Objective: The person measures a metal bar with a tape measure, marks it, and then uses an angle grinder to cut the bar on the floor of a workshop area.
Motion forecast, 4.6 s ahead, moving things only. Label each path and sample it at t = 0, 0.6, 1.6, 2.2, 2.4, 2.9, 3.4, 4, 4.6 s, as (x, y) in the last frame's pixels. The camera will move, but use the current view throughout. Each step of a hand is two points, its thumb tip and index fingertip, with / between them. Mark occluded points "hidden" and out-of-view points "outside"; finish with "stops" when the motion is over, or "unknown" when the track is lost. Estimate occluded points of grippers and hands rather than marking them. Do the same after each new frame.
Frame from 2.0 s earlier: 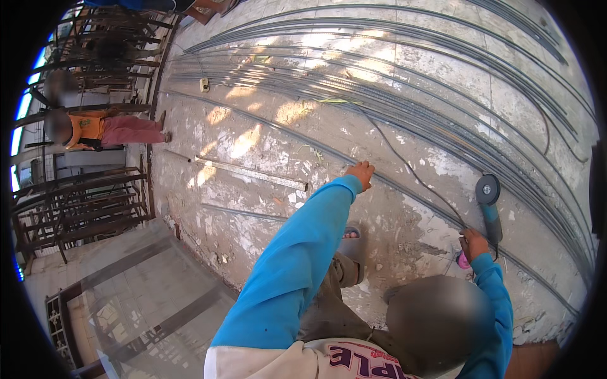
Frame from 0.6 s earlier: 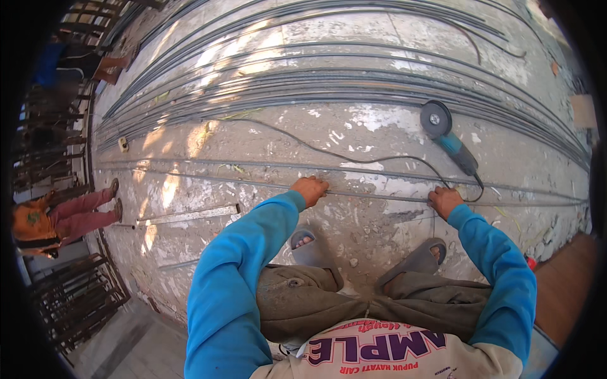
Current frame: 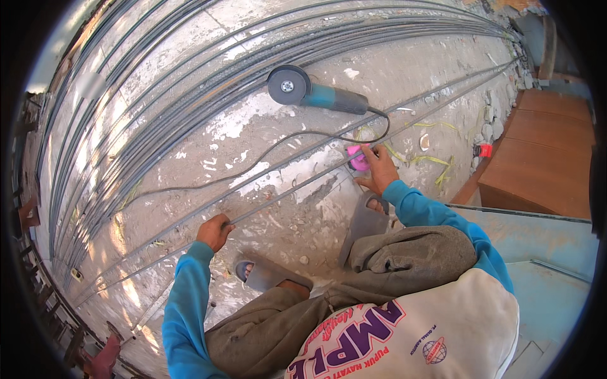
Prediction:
pink and teal tape measure: (358, 158) (381, 176) (362, 188) (319, 209) (286, 231) (343, 206) (314, 233) stops
long steel rebar: (283, 195) (248, 208) (184, 283) stops
left hand: (233, 227)/(228, 223) (240, 216)/(236, 212) (175, 215)/(172, 204) (153, 277)/(165, 256) (192, 248)/(207, 230) (129, 307)/(131, 299) (121, 315)/(121, 307) (129, 316)/(130, 309) (133, 305)/(134, 299)
right hand: (359, 181)/(364, 147) (381, 183)/(377, 157) (352, 190)/(348, 187) (285, 209)/(300, 209) (255, 225)/(273, 225) (326, 197)/(333, 199) (284, 236)/(293, 236) stops

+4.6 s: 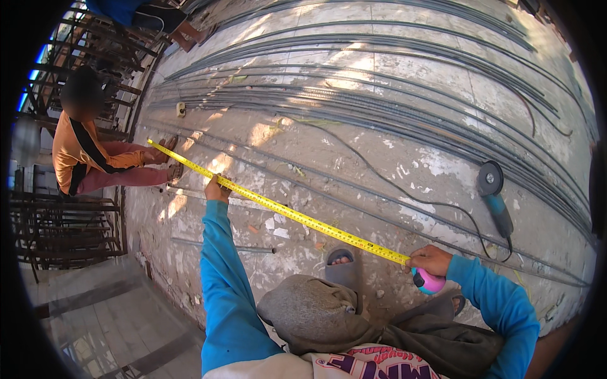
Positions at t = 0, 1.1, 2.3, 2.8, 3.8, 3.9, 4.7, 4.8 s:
pink and teal tape measure: (428, 280) (472, 281) (473, 280) (465, 278) (477, 280) stops
left hand: (214, 174)/(221, 173) (237, 173)/(253, 175) (270, 181)/(251, 188) (280, 177)/(252, 174) (347, 205)/(344, 202) (348, 206)/(344, 203) (380, 218)/(382, 212) (388, 214)/(390, 209)
right hand: (410, 263)/(409, 270) (462, 266)/(462, 271) (464, 265)/(464, 269) (455, 262)/(454, 267) (469, 265)/(468, 269) (469, 264)/(469, 269) (477, 261)/(477, 264) (477, 261)/(477, 263)

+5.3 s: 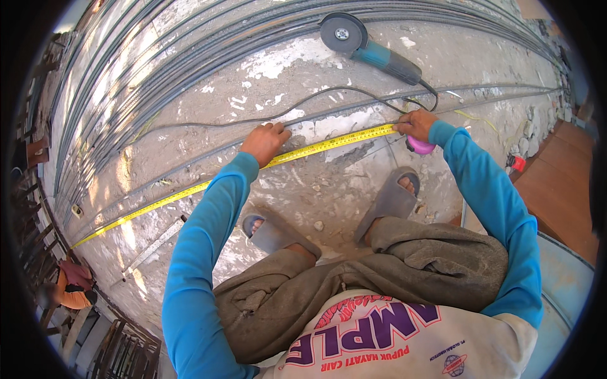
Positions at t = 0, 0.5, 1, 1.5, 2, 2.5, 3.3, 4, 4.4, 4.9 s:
pink and teal tape measure: (420, 144) (420, 152) (420, 147) (421, 147) (420, 147) (425, 145) (425, 126) (430, 124) (440, 128) (451, 129)
small white chalk piece: hidden (292, 139) (304, 146) (307, 141) hidden hidden (231, 129) (236, 122) (252, 118) (253, 122)
left hand: (278, 141)/(285, 135) (304, 142)/(305, 139) (312, 147)/(313, 144) (312, 143)/(311, 141) (313, 145)/(312, 142) (311, 153)/(313, 145) (234, 131)/(229, 127) (237, 125)/(234, 120) (253, 123)/(249, 119) (255, 126)/(251, 121)
right hand: (399, 128)/(401, 129) (399, 138)/(403, 138) (399, 133)/(403, 134) (399, 132)/(403, 133) (398, 133)/(403, 134) (405, 132)/(409, 132) (410, 107)/(418, 113) (411, 105)/(418, 111) (426, 106)/(432, 111) (440, 106)/(446, 112)

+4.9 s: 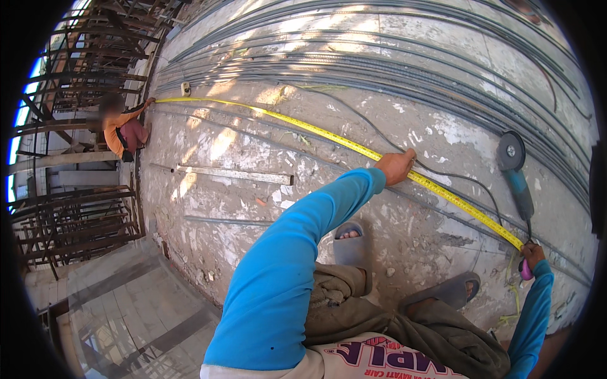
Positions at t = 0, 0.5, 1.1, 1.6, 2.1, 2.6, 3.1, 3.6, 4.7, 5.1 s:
pink and teal tape measure: (525, 268) (531, 260) (526, 262) (524, 263) (522, 259) (534, 233) (528, 245) (523, 248) (520, 247) (523, 239)
small white chalk piece: (414, 159) (417, 166) (450, 181) (469, 192) (475, 191) (479, 178) (492, 204) (489, 200) (491, 209) hidden
left hand: (413, 163)/(412, 157) (420, 170)/(422, 166) (456, 185)/(457, 182) (474, 197)/(473, 194) (475, 190)/(475, 189) (479, 177)/(478, 175) (492, 207)/(492, 203) stops
right hand: (526, 248)/(526, 255) (528, 239)/(528, 243) (524, 241)/(523, 243) (522, 243)/(523, 246) (524, 237)/(525, 239) (539, 208)/(542, 204) (532, 223)/(532, 225) (528, 227)/(529, 229) (526, 225)/(527, 227) (527, 219)/(528, 223)

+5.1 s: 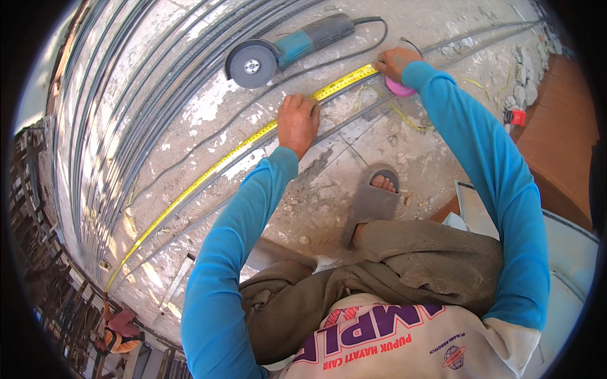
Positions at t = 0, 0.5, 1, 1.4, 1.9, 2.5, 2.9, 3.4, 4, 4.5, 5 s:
pink and teal tape measure: (400, 85) (416, 89) (365, 150) (343, 164) (307, 180) (306, 185) (307, 186) (313, 190) (335, 191) (344, 188) (396, 208)
left hand: (323, 110)/(321, 107) (332, 105)/(329, 106) (233, 126)/(227, 122) (204, 139)/(201, 137) (228, 144)/(227, 139) (219, 141)/(218, 136) (218, 142)/(216, 137) (218, 142)/(217, 138) (216, 146)/(215, 142) (211, 152)/(211, 149) (191, 152)/(192, 150)
right hand: (382, 66)/(390, 66) (395, 66)/(403, 66) (344, 130)/(354, 133) (321, 146)/(327, 149) (289, 165)/(301, 169) (288, 170)/(300, 173) (288, 171)/(299, 173) (297, 175)/(304, 178) (311, 178)/(314, 178) (315, 189)/(309, 183) (366, 205)/(364, 148)

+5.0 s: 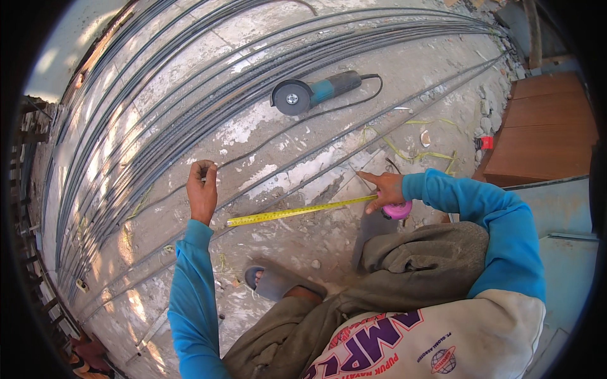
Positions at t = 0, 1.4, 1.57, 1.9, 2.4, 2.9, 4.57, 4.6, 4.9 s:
pink and teal tape measure: (396, 208) hidden hidden (420, 215) stops
teal angle grinder: (317, 91) (317, 91) (317, 91) (317, 91) (317, 91) (317, 91) (416, 120) (421, 132) (397, 221)
long steel rebar: (275, 203) (282, 204) (280, 204) (269, 212) (266, 213) (275, 202) stops
small grey stone: hidden (350, 168) (345, 172) (303, 202) (298, 203) (284, 204) stops
left hand: (215, 167)/(214, 167) (248, 228)/(243, 226) (248, 228)/(243, 226) (252, 228)/(246, 227) (253, 226)/(248, 224) (251, 204)/(246, 203) (313, 247)/(309, 239) (304, 252)/(296, 246) (217, 258)/(205, 247)
right hand: (371, 212)/(362, 171) (338, 170)/(343, 158) (333, 178)/(338, 168) (296, 211)/(302, 200) (289, 212)/(297, 204) (335, 129)/(337, 121) (416, 160)/(394, 140) (417, 172)/(397, 149) (385, 249)/(386, 221)

